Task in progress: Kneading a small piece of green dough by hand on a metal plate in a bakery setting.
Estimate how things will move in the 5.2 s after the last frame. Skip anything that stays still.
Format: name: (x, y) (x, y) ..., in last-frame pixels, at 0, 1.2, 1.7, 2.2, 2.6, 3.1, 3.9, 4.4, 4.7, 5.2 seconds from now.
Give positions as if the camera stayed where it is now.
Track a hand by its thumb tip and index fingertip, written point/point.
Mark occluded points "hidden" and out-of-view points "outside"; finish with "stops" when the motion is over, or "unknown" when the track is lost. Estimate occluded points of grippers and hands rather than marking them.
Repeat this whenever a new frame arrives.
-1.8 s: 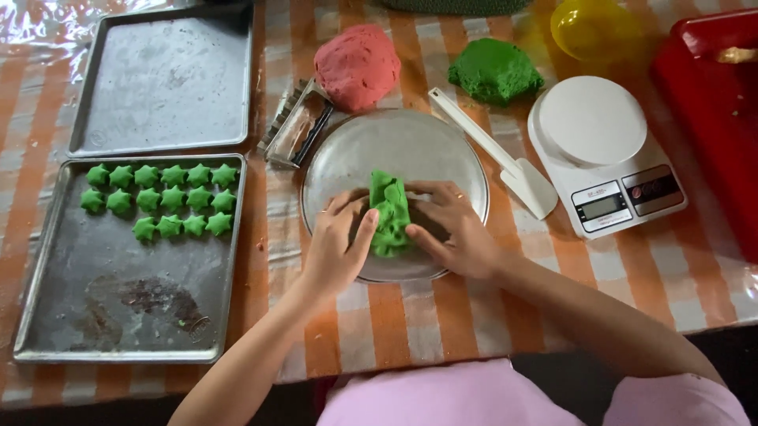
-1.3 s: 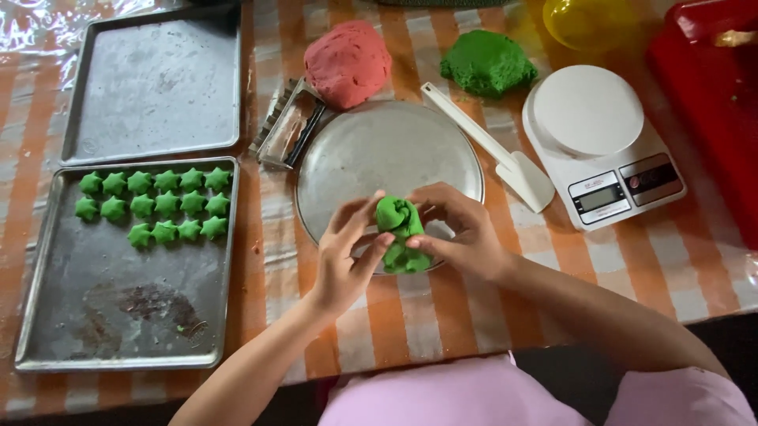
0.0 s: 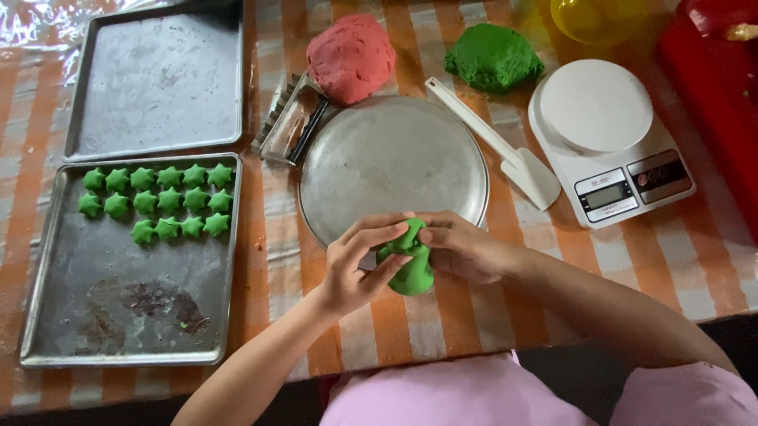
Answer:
small piece of green dough: (407, 257) (409, 273) (407, 262) (407, 265) (405, 268) (404, 267) (395, 258) (350, 236) (375, 224) (402, 127)
left hand: (411, 252)/(407, 223) (421, 264)/(418, 240) (406, 250)/(410, 225) (406, 246)/(398, 234) (405, 246)/(398, 242) (421, 266)/(416, 234) (415, 251)/(410, 220) (350, 212)/(351, 196) (405, 202)/(403, 191) (341, 82)/(396, 84)
right hand: (415, 231)/(383, 238) (427, 254)/(395, 226) (416, 230)/(383, 212) (413, 245)/(375, 214) (405, 248)/(377, 217) (417, 233)/(383, 215) (409, 223)/(387, 207) (396, 253)/(373, 223) (374, 273)/(352, 228) (439, 79)/(395, 96)

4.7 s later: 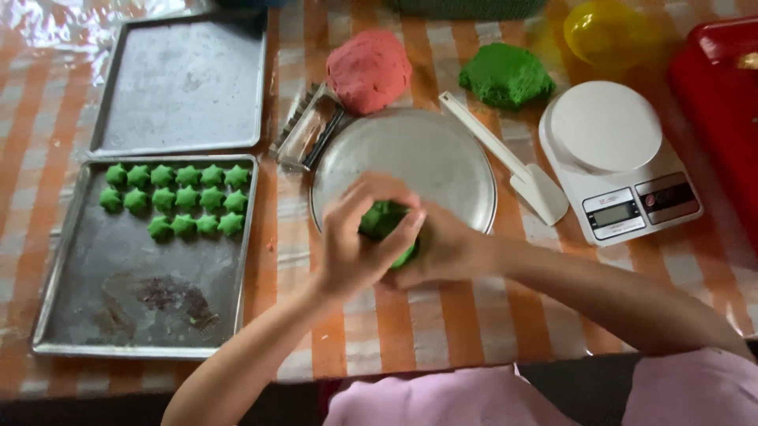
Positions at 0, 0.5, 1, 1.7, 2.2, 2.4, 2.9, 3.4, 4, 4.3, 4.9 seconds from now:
small piece of green dough: (388, 233) (421, 143) (461, 174) (457, 169) (441, 171) (432, 154) (415, 165) (448, 174) (468, 162) (457, 158) (429, 156)
left hand: (420, 213)/(419, 202) (370, 100)/(417, 104) (498, 199)/(489, 177) (490, 182)/(490, 156) (419, 93)/(477, 159) (406, 89)/(463, 139) (434, 111)/(445, 138) (465, 172)/(467, 130) (482, 128)/(494, 116) (475, 197)/(469, 119) (436, 154)/(446, 157)
right hand: (385, 281)/(365, 237) (458, 101)/(415, 114) (466, 87)/(428, 116) (417, 145)/(418, 134) (431, 151)/(425, 126) (520, 53)/(440, 39) (418, 130)/(404, 143) (465, 89)/(397, 90) (474, 78)/(442, 142) (445, 118)/(417, 108) (423, 207)/(411, 104)

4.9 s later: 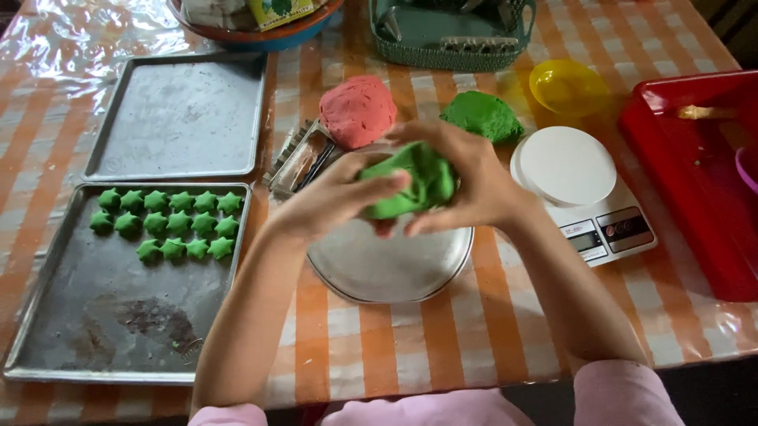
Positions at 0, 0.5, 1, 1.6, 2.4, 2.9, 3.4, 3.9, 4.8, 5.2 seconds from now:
small piece of green dough: (409, 181) (403, 185) (393, 236) (390, 232) (394, 224) (380, 209) (385, 193) (385, 201) (394, 214) (398, 214)
left hand: (414, 179)/(423, 183) (405, 210)/(395, 164) (395, 276)/(382, 247) (387, 258)/(381, 238) (386, 246)/(385, 214) (371, 203)/(365, 171) (360, 188)/(356, 160) (386, 224)/(366, 188) (393, 231)/(384, 202) (391, 225)/(386, 202)
right hand: (403, 226)/(393, 137) (402, 187)/(399, 167) (401, 269)/(392, 245) (407, 255)/(397, 221) (410, 236)/(400, 217) (372, 238)/(366, 183) (368, 207)/(370, 174) (378, 234)/(375, 171) (394, 213)/(377, 184) (400, 207)/(380, 179)

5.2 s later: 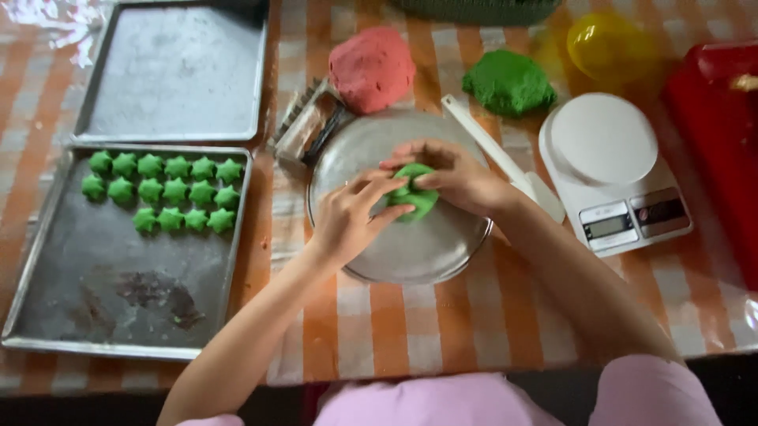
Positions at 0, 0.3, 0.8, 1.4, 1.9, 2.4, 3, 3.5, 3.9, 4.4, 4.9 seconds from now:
small piece of green dough: (413, 192) (401, 186) (398, 198) (398, 194) (400, 194) (392, 181) (391, 183) (393, 177) (395, 180) (390, 187) (391, 185)
left hand: (405, 203)/(401, 179) (399, 198)/(382, 154) (398, 193)/(393, 177) (390, 188)/(393, 181) (404, 220)/(382, 161) (402, 204)/(383, 152) (406, 201)/(376, 145) (403, 206)/(377, 149) (400, 199)/(390, 156) (389, 188)/(381, 168) (383, 180)/(382, 166)
right hand: (415, 184)/(394, 152) (411, 200)/(391, 149) (397, 190)/(393, 171) (401, 194)/(398, 175) (399, 187)/(401, 177) (402, 184)/(396, 155) (406, 171)/(398, 156) (399, 184)/(387, 144) (404, 187)/(397, 159) (390, 195)/(387, 169) (394, 180)/(395, 151)

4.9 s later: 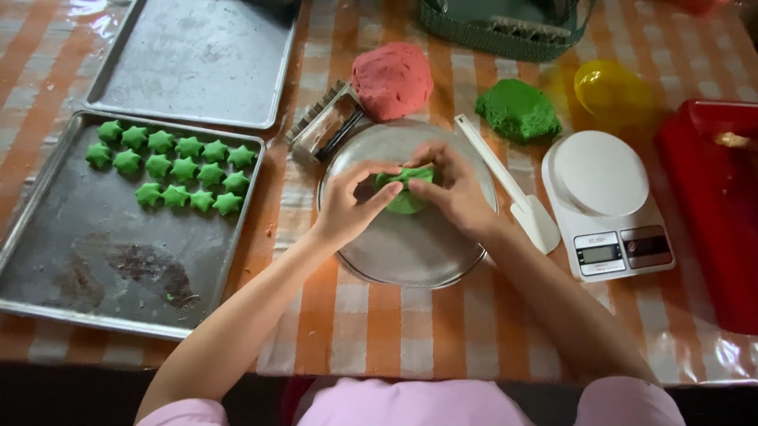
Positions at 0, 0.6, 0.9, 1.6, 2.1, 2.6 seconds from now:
left hand: (400, 182)/(400, 169) (402, 189)/(406, 172) (411, 195)/(410, 183) (392, 188)/(407, 176) (397, 186)/(403, 174) (395, 191)/(399, 181)
right hand: (408, 185)/(412, 158) (413, 198)/(412, 167) (409, 198)/(411, 178) (420, 177)/(413, 171) (407, 190)/(406, 179) (399, 194)/(403, 186)

